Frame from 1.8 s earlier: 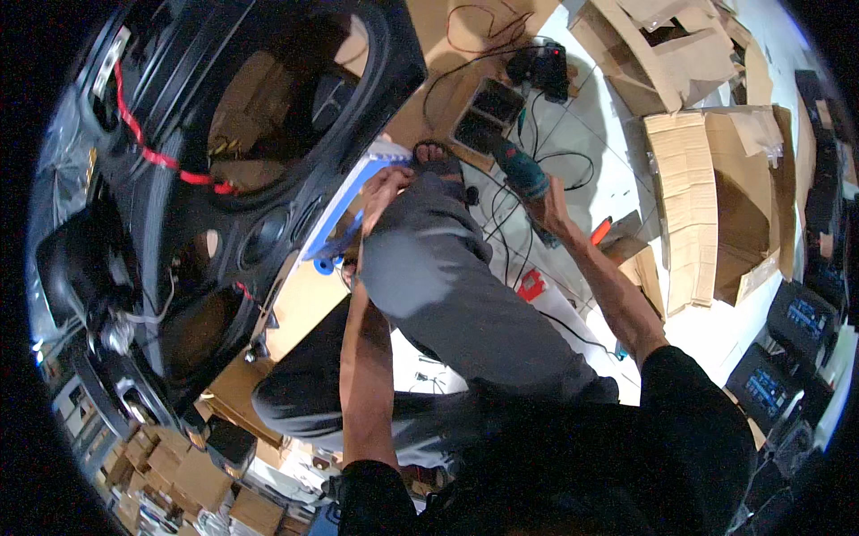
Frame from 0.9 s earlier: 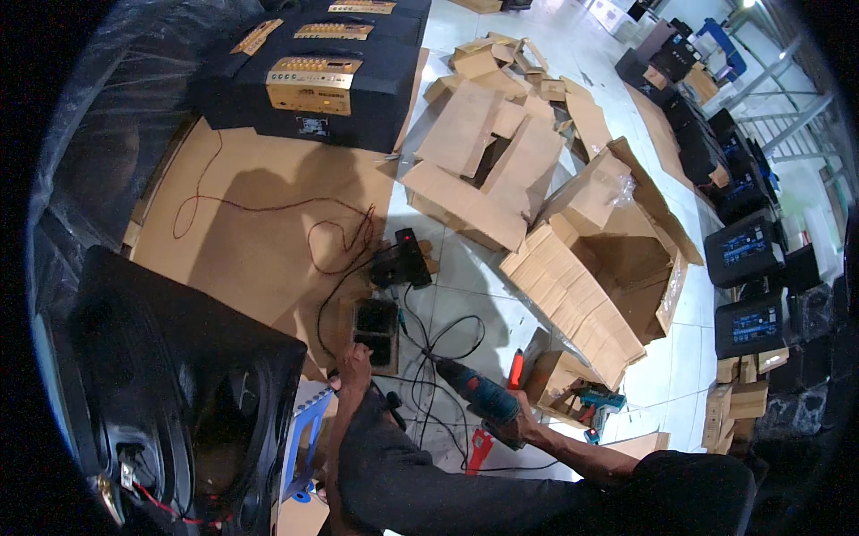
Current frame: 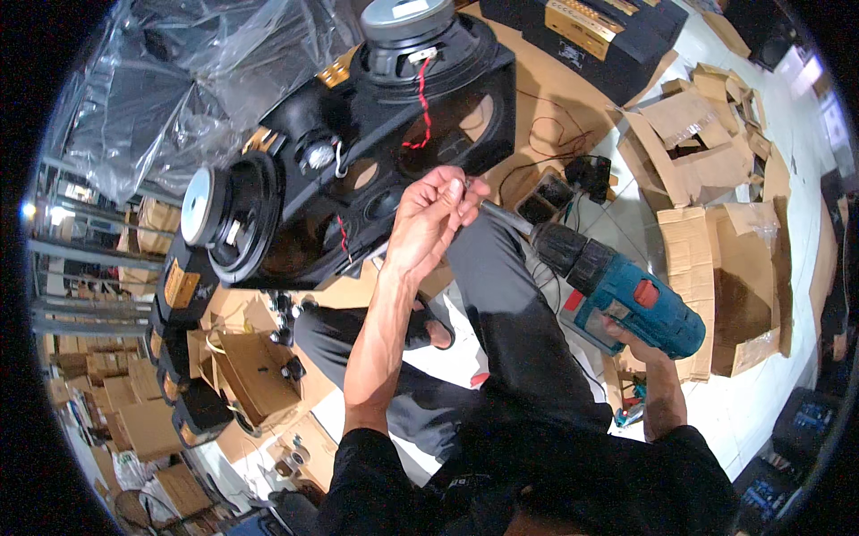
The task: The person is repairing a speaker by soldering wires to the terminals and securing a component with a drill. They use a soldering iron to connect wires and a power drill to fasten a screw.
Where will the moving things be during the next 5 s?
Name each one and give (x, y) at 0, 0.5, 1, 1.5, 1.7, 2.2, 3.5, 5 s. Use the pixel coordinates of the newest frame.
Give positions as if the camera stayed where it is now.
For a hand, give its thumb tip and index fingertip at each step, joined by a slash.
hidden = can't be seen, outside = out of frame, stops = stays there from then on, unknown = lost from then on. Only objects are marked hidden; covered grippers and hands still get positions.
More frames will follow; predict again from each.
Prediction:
teal cordless drill: (628, 295) (622, 312) (635, 316) (636, 318) (631, 320) (639, 310) (645, 337) (591, 336)
small dark screw: hidden hidden (424, 230) hidden hidden hidden (421, 305) (414, 296)
left hand: (458, 182)/(468, 186) (437, 211)/(455, 212) (422, 225)/(435, 235) (428, 253)/(434, 245) (426, 263)/(428, 249) (421, 264)/(425, 251) (408, 299)/(425, 294) (387, 296)/(392, 279)
right hand: (601, 332)/(614, 300) (590, 355)/(618, 310) (612, 343)/(626, 321) (609, 343)/(624, 317) (597, 351)/(607, 317) (613, 345)/(636, 306) (610, 385)/(633, 333) (572, 374)/(571, 343)

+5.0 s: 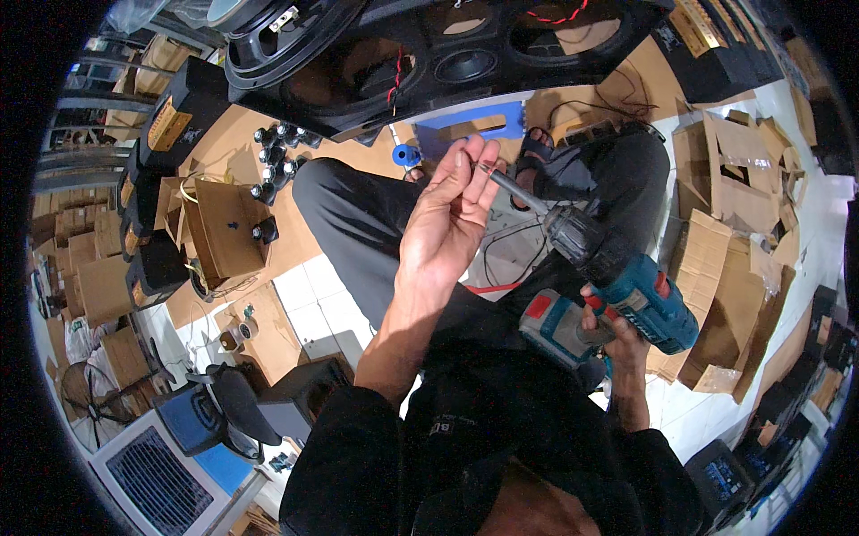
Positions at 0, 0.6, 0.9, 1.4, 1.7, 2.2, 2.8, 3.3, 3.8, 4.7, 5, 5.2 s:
teal cordless drill: (634, 288) (626, 290) (624, 289) (586, 276) (590, 274) (588, 274) (478, 202) (479, 195) (480, 193) (484, 186) (479, 182) (476, 180)
small dark screw: (485, 169) (475, 165) (476, 162) (450, 145) (441, 147) (440, 153) (444, 76) (445, 70) (445, 66) hidden hidden hidden
left hand: (453, 158)/(462, 141) (454, 161)/(466, 141) (456, 158)/(466, 141) (434, 147)/(448, 136) (427, 148)/(436, 136) (425, 145)/(440, 133) (438, 74)/(453, 73) (441, 70)/(454, 70) (419, 51)/(408, 49) (405, 48)/(418, 62) stops
right hand: (604, 319)/(608, 288) (573, 323)/(591, 291) (601, 317)/(595, 284) (545, 309)/(562, 273) (549, 311)/(565, 277) (544, 309)/(562, 274) (505, 201)/(503, 168) (505, 193)/(503, 164) (498, 189)/(504, 162) (499, 188)/(504, 160) (497, 185)/(502, 154) (501, 180)/(497, 148)

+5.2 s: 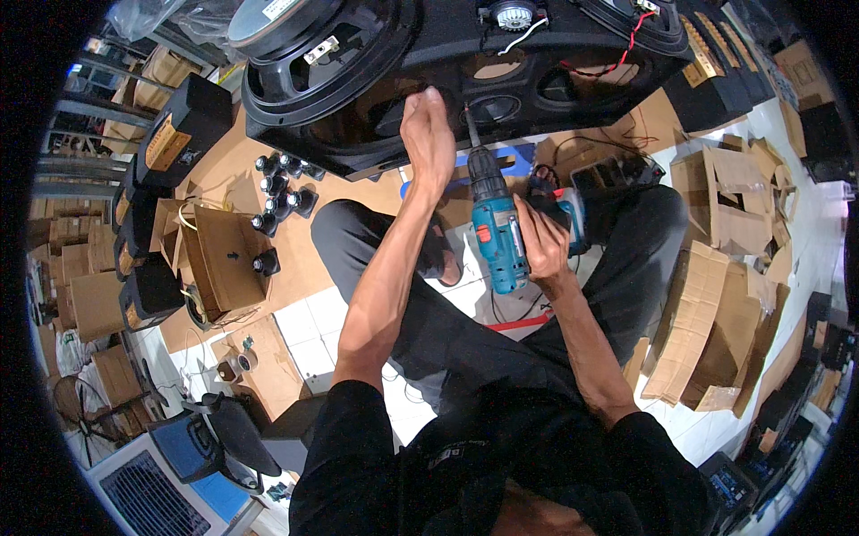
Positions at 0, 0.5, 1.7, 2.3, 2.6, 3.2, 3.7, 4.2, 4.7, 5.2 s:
teal cordless drill: (497, 228) (522, 265) (577, 278) (571, 286) (571, 272) (561, 260) (551, 272) (536, 253) (529, 240) (533, 237)
small dark screw: hidden hidden hidden hidden hidden (523, 141) (502, 142) (514, 112) (510, 102) (510, 101)
left hand: (433, 90)/(440, 108) (429, 114)/(430, 120) (496, 225)/(493, 222) (502, 222)/(500, 215) (511, 223)/(506, 213) (519, 133)/(529, 142) (491, 136)/(503, 144) (509, 109)/(521, 115) (505, 102)/(517, 106) (506, 99)/(519, 104)
right hand: (520, 227)/(519, 196) (535, 266)/(540, 238) (548, 282)/(553, 280) (541, 298)/(548, 292) (547, 278)/(556, 273) (534, 269)/(549, 259) (527, 282)/(539, 277) (539, 260)/(561, 226) (544, 239)/(549, 207) (542, 239)/(553, 208)

